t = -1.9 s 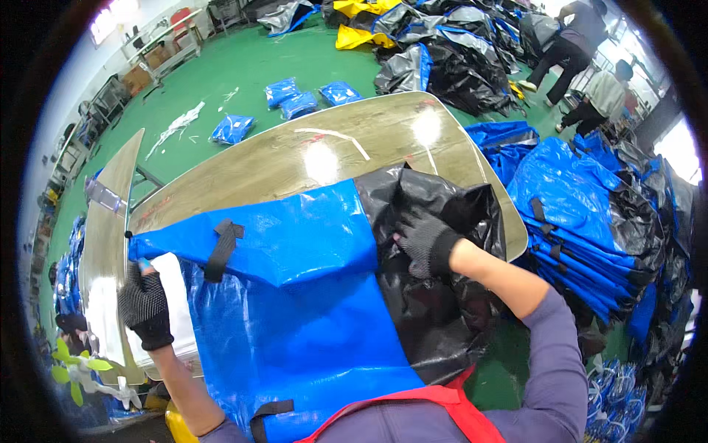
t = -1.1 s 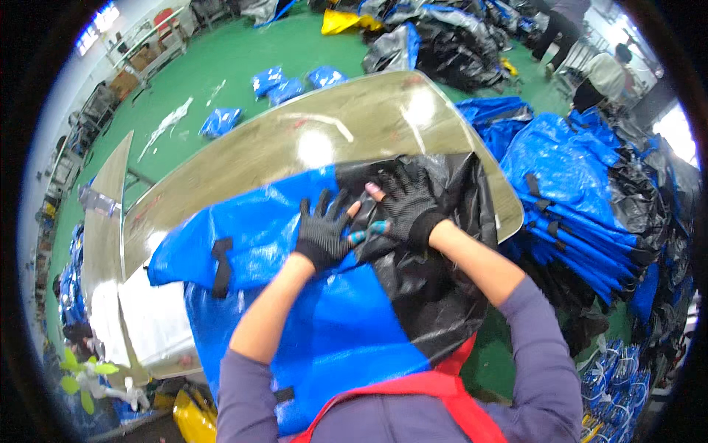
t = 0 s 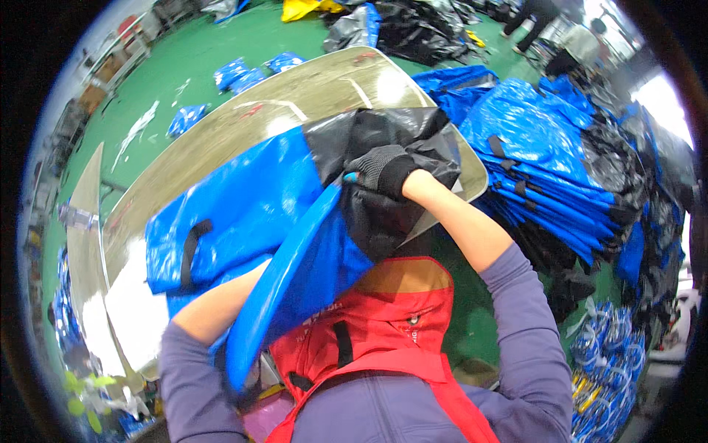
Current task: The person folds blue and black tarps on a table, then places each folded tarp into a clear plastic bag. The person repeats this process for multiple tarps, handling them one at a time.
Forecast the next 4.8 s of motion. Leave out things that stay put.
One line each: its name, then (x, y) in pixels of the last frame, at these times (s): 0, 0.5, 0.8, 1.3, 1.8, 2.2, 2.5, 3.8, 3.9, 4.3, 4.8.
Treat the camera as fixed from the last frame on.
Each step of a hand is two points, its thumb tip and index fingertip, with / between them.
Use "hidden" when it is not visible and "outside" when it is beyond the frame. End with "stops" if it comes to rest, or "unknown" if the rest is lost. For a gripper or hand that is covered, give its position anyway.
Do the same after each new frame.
blue and black tarp: (297, 221) (281, 230) (287, 243) (327, 243) (346, 235) (340, 247) (357, 245) (339, 277) stops
left hand: (322, 275)/(328, 240) (197, 342)/(193, 339) (143, 299)/(126, 276) (400, 240)/(425, 220) (405, 241)/(432, 216) (401, 246)/(434, 225) (415, 225)/(415, 210) (418, 205)/(426, 200) (417, 203)/(423, 195) (413, 207)/(421, 176) (417, 219)/(411, 202)
right hand: (349, 182)/(352, 176) (353, 178)/(374, 181) (354, 205)/(365, 203) (451, 266)/(438, 250) (459, 258)/(454, 238) (528, 225)/(530, 224) (469, 238)/(470, 225) (435, 244)/(436, 214) (430, 243)/(433, 203) (408, 256)/(435, 173) (429, 265)/(428, 182)

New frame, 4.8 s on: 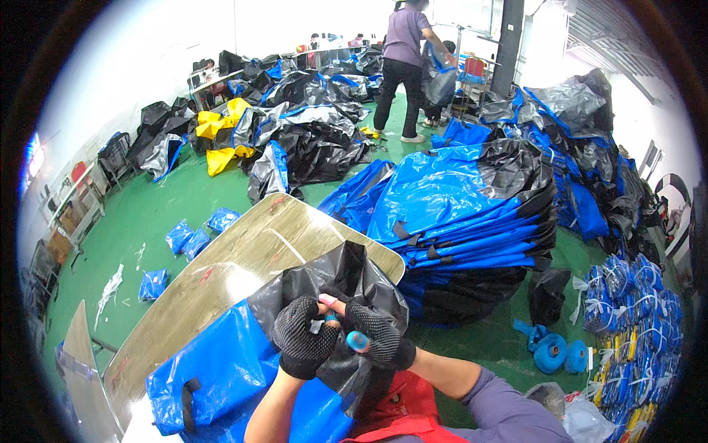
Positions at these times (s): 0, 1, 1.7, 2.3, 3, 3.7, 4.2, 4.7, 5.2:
blue and black tarp: (265, 365) (265, 365) (283, 369) (267, 333) (261, 357) (266, 346) (266, 344) (280, 350) (275, 339)
left hand: (336, 322)/(325, 313) (339, 335)/(323, 315) (298, 347)/(289, 317) (344, 314)/(346, 288) outside (225, 387)/(209, 385) (205, 394)/(197, 392) (234, 422)/(219, 420) (242, 366)/(230, 347)
right hand: (342, 348)/(326, 295) (337, 322)/(321, 293) (393, 373)/(358, 348) (344, 298)/(344, 288) (332, 281)/(345, 276) (319, 288)/(315, 259) (309, 274)/(308, 256) (313, 314)/(299, 295) (308, 319)/(298, 295)

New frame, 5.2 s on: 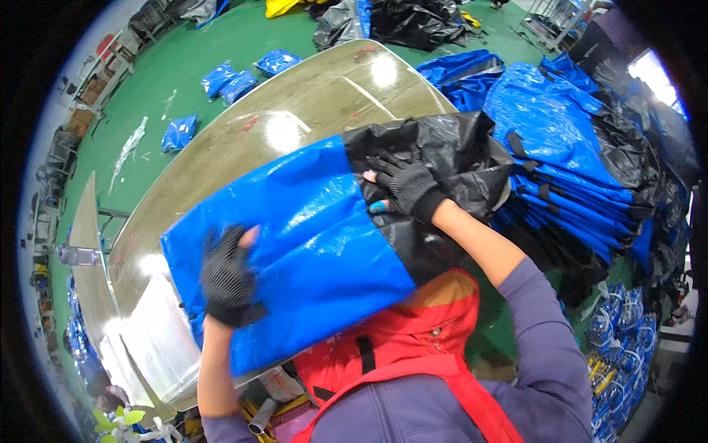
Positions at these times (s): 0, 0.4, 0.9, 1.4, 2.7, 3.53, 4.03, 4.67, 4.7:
blue and black tarp: (332, 233) (341, 234) (339, 253) (343, 237) (355, 234) (309, 275) (298, 270) (284, 282) (288, 281)
left hand: (277, 263)/(265, 234) (366, 253)/(379, 229) (278, 351)/(291, 315) (213, 309)/(193, 297) (424, 216)/(412, 183) (347, 256)/(337, 224) (215, 293)/(184, 291) (169, 299)/(185, 274) (180, 297)/(195, 266)
right hand: (376, 207)/(369, 173) (442, 267)/(440, 242) (388, 175)/(401, 166) (396, 171)/(409, 164) (458, 182)/(472, 160) (341, 237)/(352, 198) (285, 282)/(275, 244) (303, 303)/(287, 282) (306, 304)/(289, 283)

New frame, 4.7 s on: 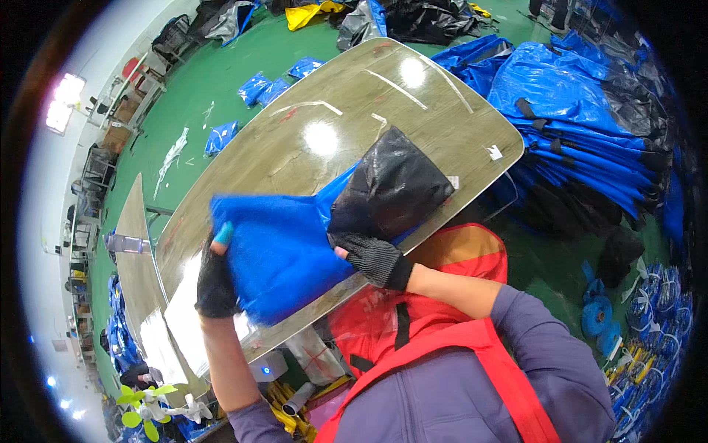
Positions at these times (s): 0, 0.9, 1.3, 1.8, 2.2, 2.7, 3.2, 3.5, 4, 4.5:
blue and black tarp: (326, 230) (371, 197) (369, 190) (337, 209) (331, 235) (329, 234) (326, 232) (330, 230) (330, 233) (372, 196)
left hand: (229, 234)/(244, 216) (404, 172)/(379, 137) (332, 176)/(307, 161) (339, 269)/(312, 260) (267, 314)/(244, 311) (259, 301)/(246, 303) (262, 285)/(245, 269) (249, 271)/(229, 271) (224, 279)/(227, 274) (401, 149)/(365, 129)
right hand: (344, 259)/(328, 238) (356, 264)/(355, 256) (393, 210)/(388, 174) (377, 195)/(371, 145) (319, 232)/(312, 194) (317, 201)/(311, 189) (305, 261)/(286, 234) (323, 250)/(310, 220) (318, 249)/(307, 223) (349, 269)/(338, 257)

